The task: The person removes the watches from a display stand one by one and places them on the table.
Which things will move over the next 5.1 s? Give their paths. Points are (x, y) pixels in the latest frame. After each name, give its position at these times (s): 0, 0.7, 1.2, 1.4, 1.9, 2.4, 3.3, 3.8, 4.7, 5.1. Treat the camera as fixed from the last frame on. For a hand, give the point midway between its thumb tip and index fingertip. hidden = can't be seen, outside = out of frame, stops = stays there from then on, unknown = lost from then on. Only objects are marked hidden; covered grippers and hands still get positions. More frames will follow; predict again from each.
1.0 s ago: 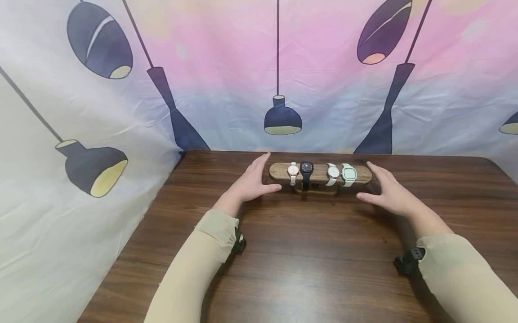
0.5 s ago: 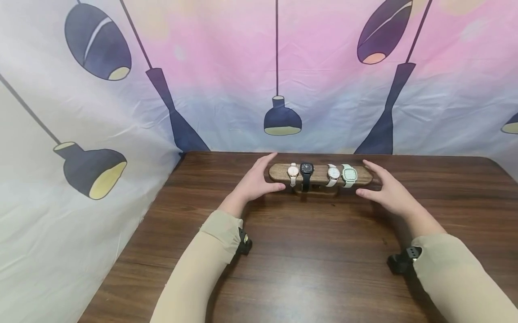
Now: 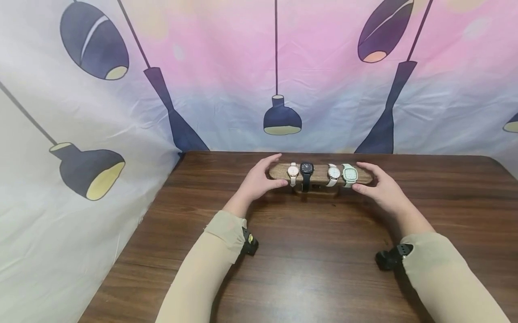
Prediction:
left hand: (279, 168) (280, 170) (280, 169) (281, 169) (280, 169) (280, 169) (284, 169) (288, 170) stops

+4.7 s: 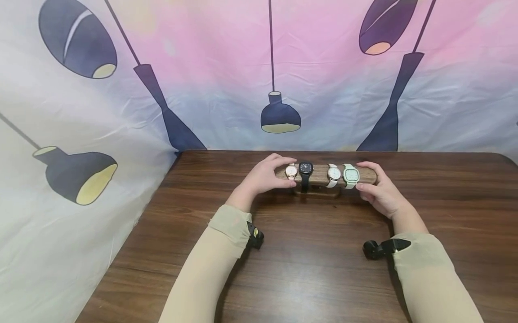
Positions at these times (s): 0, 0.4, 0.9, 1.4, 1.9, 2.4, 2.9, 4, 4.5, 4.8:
small rose-gold watch with white strap: (291, 171) (291, 171) (285, 171) (280, 171) (280, 170) (278, 171) (279, 171) (278, 171) stops
left hand: (290, 173) (289, 173) (284, 173) (281, 172) (277, 172) stops

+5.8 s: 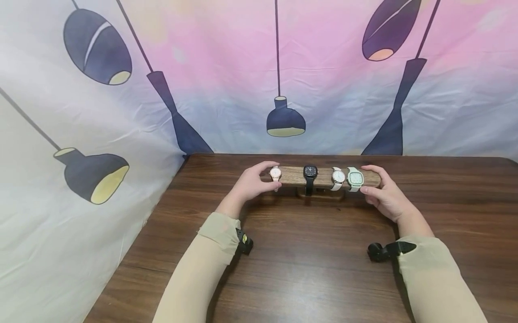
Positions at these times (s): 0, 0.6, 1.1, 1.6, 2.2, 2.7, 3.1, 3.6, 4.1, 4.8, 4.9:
small rose-gold watch with white strap: (275, 173) (272, 173) (266, 175) (264, 179) (267, 192) (266, 194) (266, 196) (265, 196) (263, 208) stops
left hand: (274, 174) (271, 174) (266, 177) (262, 180) (263, 185) (263, 188) (262, 191) (261, 191) (262, 197) (252, 199) (251, 200)

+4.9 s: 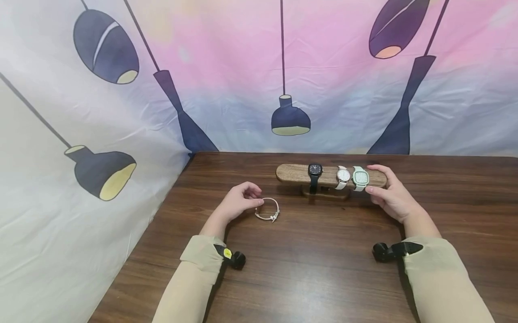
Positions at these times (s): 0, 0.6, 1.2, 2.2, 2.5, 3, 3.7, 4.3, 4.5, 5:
left hand: (255, 198) (257, 202) (259, 207) (259, 214) (258, 215) (259, 215) (257, 186) (270, 172) (278, 169) (298, 169)

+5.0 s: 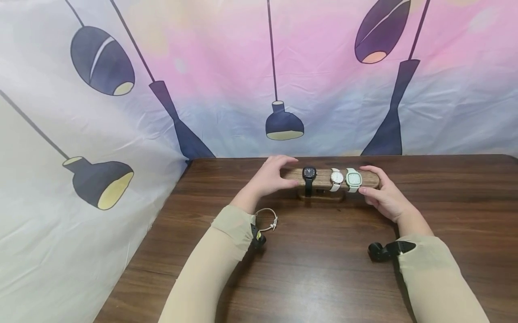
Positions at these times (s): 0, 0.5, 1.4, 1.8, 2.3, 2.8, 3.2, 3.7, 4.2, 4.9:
black square watch: (309, 173) (309, 173) (308, 173) (308, 174) (307, 174) (302, 175) (299, 175) (299, 176) (287, 176) (285, 175)
left hand: (292, 172) (303, 172) (307, 176) (308, 176) (307, 178) (301, 179) (298, 178) (297, 179) (285, 178) (284, 179)

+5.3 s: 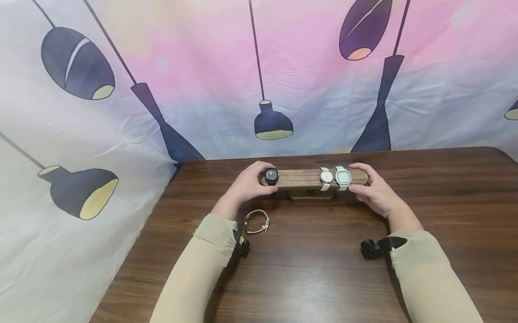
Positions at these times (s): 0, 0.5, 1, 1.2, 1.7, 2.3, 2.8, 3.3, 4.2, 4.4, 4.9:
black square watch: (271, 176) (269, 177) (264, 177) (264, 177) (260, 178) (257, 181) (255, 186) (266, 194) (287, 211) (288, 212) (291, 218)
left hand: (271, 179) (269, 180) (264, 181) (264, 181) (260, 180) (257, 183) (256, 188) (266, 197) (286, 215) stops

